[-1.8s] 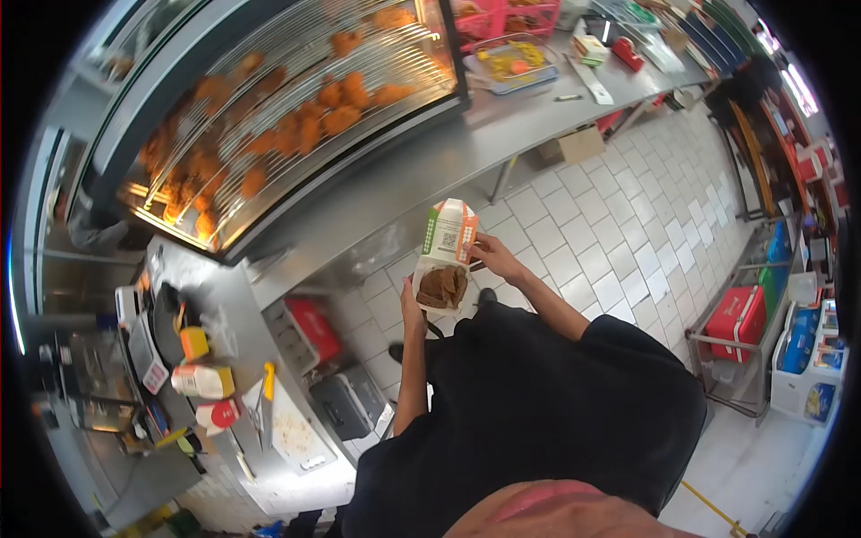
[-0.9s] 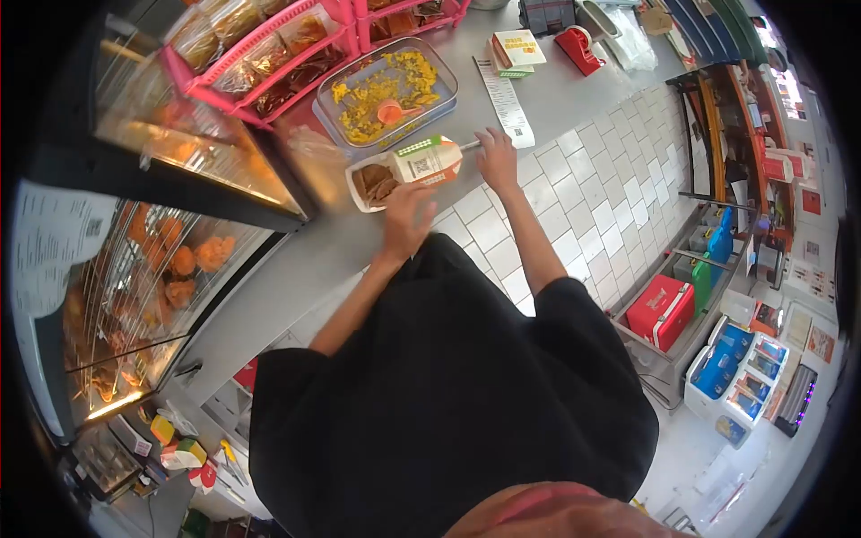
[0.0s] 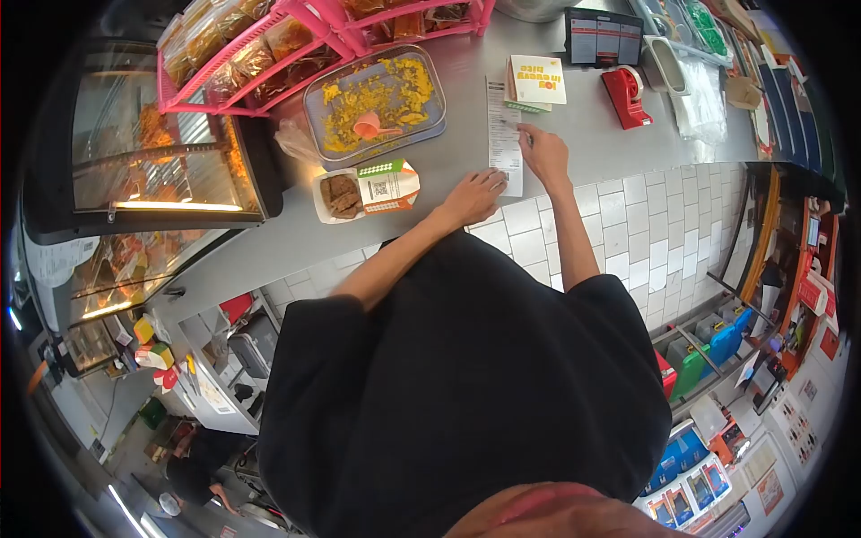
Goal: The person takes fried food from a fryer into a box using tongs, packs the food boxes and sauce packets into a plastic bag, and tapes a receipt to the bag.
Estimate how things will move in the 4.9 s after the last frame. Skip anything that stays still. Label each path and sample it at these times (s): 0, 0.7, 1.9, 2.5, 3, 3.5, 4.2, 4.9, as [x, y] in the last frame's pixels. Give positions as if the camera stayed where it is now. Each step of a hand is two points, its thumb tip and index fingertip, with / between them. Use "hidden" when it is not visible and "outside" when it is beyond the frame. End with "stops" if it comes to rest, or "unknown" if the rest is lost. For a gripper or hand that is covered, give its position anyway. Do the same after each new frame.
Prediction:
printed takeaway box with brown food: [363, 191] [365, 184] [334, 192] [327, 198] [333, 177] [344, 184] [472, 175] [550, 183]
pen: [517, 128] [439, 110] stops
clear packet of brown sauce: hidden outside [208, 72] [307, 194] hidden hidden hidden hidden
strip of clear tape: hidden hidden hidden hidden hidden hidden [654, 86] [563, 137]
left hand: [496, 206]/[505, 187] [395, 223]/[396, 210] [337, 247]/[332, 235] [322, 245]/[308, 231] [298, 177]/[305, 174] [326, 171]/[324, 168] [469, 148]/[456, 146] [567, 185]/[555, 156]
right hand: [523, 134]/[521, 127] [308, 29]/[312, 17] [224, 54]/[219, 35] [347, 230]/[345, 203] [326, 147]/[335, 156] [347, 158]/[352, 153] [663, 82]/[656, 84] [576, 158]/[582, 159]

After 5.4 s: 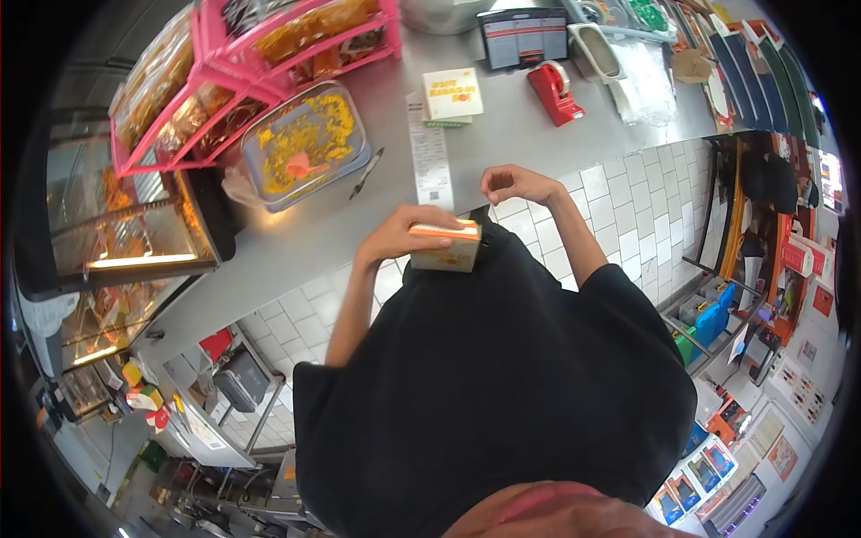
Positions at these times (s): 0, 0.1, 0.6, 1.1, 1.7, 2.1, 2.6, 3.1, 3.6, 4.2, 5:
printed takeaway box with brown food: [447, 246] [464, 232] [527, 128] [517, 106] [506, 96] stops
clear plastic bag: hidden hidden hidden [680, 78] [668, 172] [601, 142] [522, 229] [529, 217] [553, 190] [581, 155] [585, 164]
left hand: [450, 245]/[458, 225] [467, 223]/[472, 211] [514, 145]/[492, 139] [549, 138]/[541, 117] [595, 197]/[585, 192] [508, 177]/[496, 171] [517, 239]/[513, 235] [514, 234]/[512, 225] [538, 191]/[525, 188] [448, 193]/[440, 191] [511, 198]/[504, 183]
right hand: [490, 198]/[486, 194] [531, 160]/[526, 162] [642, 95]/[647, 89] [683, 63]/[681, 60] [677, 143]/[669, 143] [589, 99]/[577, 90] [538, 76]/[542, 60] [535, 60]/[546, 53] [547, 196]/[542, 190] [592, 123]/[600, 115] [621, 174]/[615, 166]

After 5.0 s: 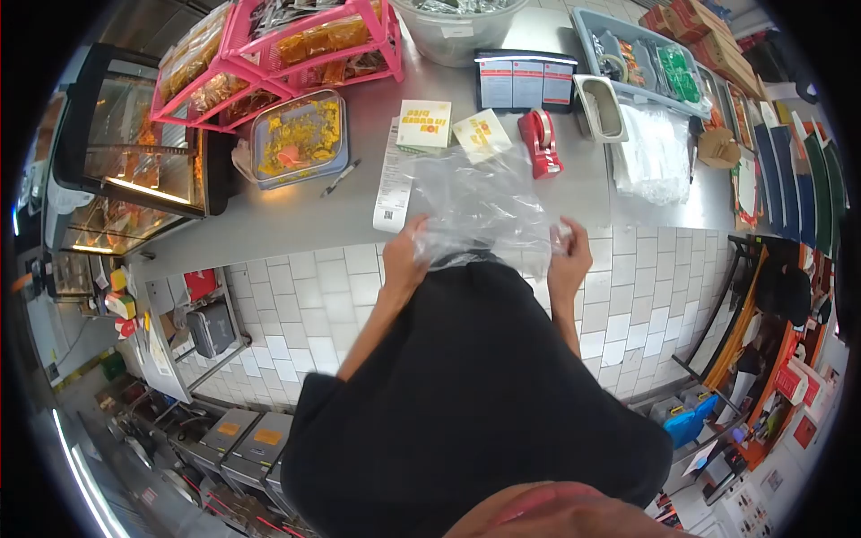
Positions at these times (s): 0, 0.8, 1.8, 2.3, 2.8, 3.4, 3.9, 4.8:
printed takeaway box with brown food: [482, 136] [482, 136] [482, 136] [482, 136] [482, 136] [482, 136] [477, 134] [463, 191]
closed takeaway box with yellow lettering: [424, 125] [424, 125] [424, 125] [423, 124] [408, 102] [494, 192] [481, 195] [481, 195]
clear plastic bag: [482, 208] [483, 221] [472, 195] [428, 205] [428, 205] [428, 205] [433, 213] [404, 206]
left hand: [428, 232]/[428, 217] [449, 219]/[452, 226] [458, 202]/[469, 176] [417, 117]/[408, 117] [407, 118]/[394, 105] [489, 210]/[482, 189] [460, 203]/[451, 184] [424, 180]/[426, 186]
right hand: [562, 237]/[558, 226] [467, 236]/[468, 221] [493, 209]/[487, 185] [424, 118]/[446, 126] [419, 107]/[438, 103] [506, 193]/[514, 193] [469, 145]/[498, 110] [433, 195]/[472, 171]

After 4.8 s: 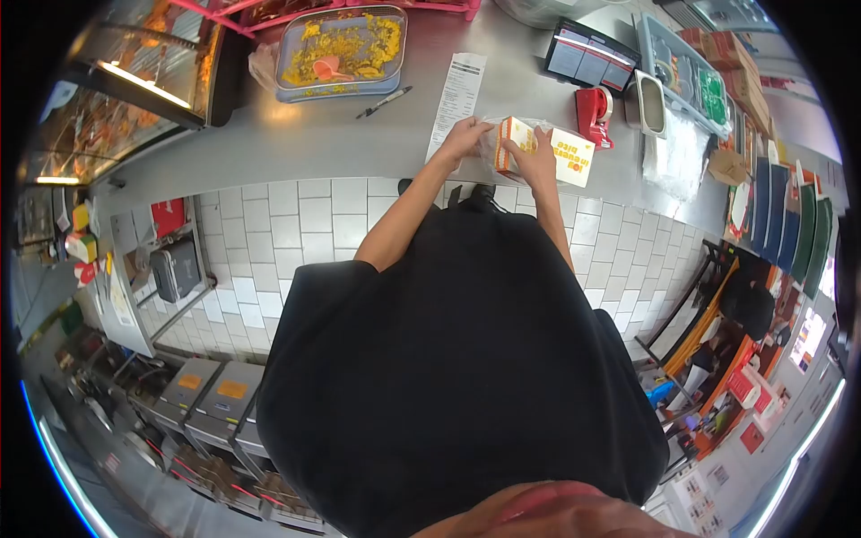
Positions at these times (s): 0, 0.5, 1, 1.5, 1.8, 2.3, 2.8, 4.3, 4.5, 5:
printed takeaway box with brown food: [521, 145] [508, 148] [506, 140] [511, 136] [510, 136] [510, 136] [526, 147] [538, 140] [534, 140] [531, 139]
clear plastic bag: [498, 145] [498, 133] [491, 138] [505, 136] [509, 133] [518, 138] [545, 144] [579, 150] [580, 149] [572, 149]
left hand: [491, 125]/[488, 131] [485, 125]/[476, 118] [474, 133]/[468, 124] [479, 160]/[478, 162] [493, 150]/[479, 128] [494, 153]/[485, 119] [525, 163]/[512, 120] [579, 184]/[580, 137] stops
right hand: [504, 142]/[539, 128] [481, 146]/[516, 131] [479, 135]/[512, 120] [491, 136]/[522, 115] [496, 150]/[512, 127] [561, 155]/[571, 154] [576, 158]/[582, 161] [725, 130]/[729, 133] [732, 138]/[734, 138] [730, 126]/[730, 129]

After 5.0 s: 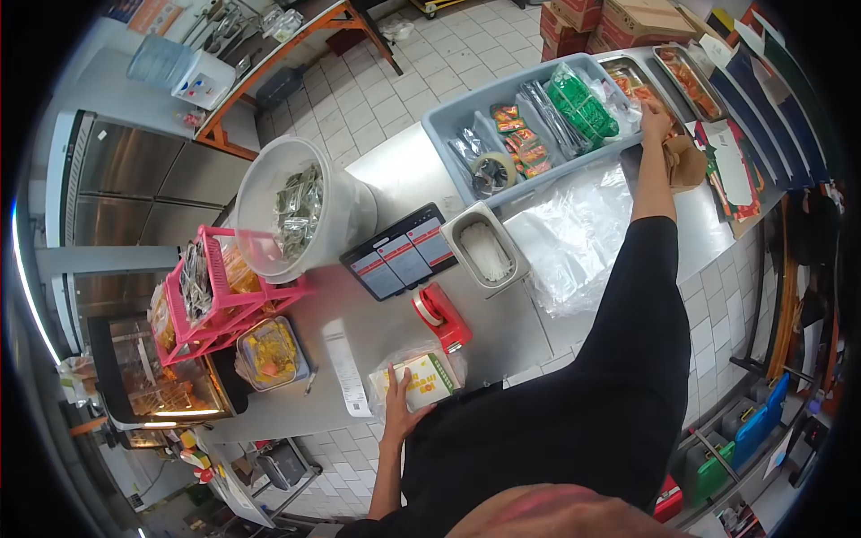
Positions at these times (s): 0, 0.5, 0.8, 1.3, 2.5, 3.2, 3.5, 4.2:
small sauce sachets: [646, 100] [648, 98] [665, 66] [682, 91] [472, 366] hidden hidden hidden
left hand: [434, 406]/[408, 369] [433, 406]/[407, 369] [434, 408]/[407, 371] [428, 407]/[402, 374] [424, 409]/[407, 368] [366, 465]/[359, 457] [374, 506]/[377, 503] [294, 502]/[300, 501]
right hand: [642, 100]/[647, 101] [638, 92]/[642, 96] [647, 68]/[650, 67] [675, 82]/[677, 76] [468, 365]/[473, 352] [356, 445]/[353, 440] [333, 474]/[336, 473] [244, 461]/[246, 459]

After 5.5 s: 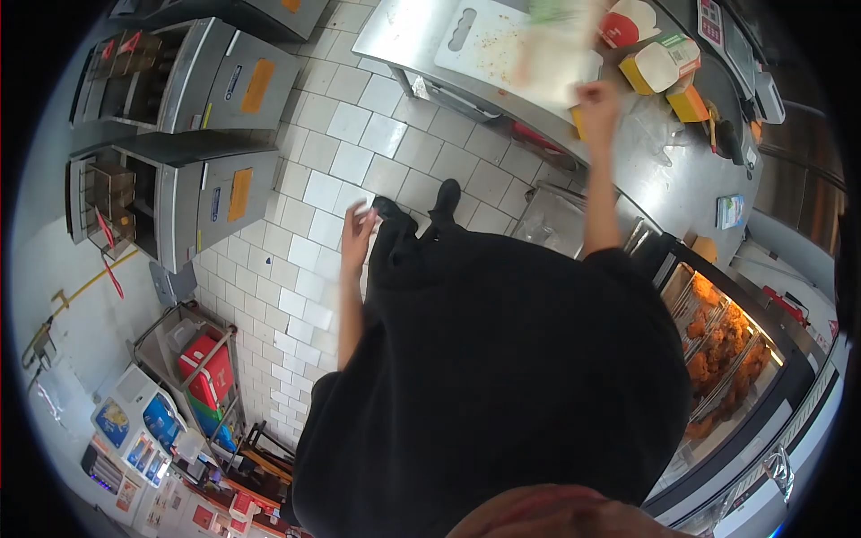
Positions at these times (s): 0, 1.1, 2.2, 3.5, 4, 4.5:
open white, green and orange takeaway box: [558, 51] [240, 287] [128, 303] [107, 272] stops
metal tongs: hidden [368, 68] [106, 236] [83, 273] [116, 242] [86, 271]
oval fried nugget: hidden hidden [110, 242] [114, 275] stops
oval fried nugget: hidden hidden [129, 235] [129, 235] [128, 234] [99, 267]
left hand: [372, 212]/[369, 204] [235, 299]/[246, 288] [125, 311]/[133, 301] [106, 280]/[112, 271] stops
right hand: [576, 88]/[580, 91] [361, 86]/[382, 85] [103, 235]/[104, 228] [82, 277]/[80, 266] [114, 240]/[112, 232] [82, 272]/[81, 262]

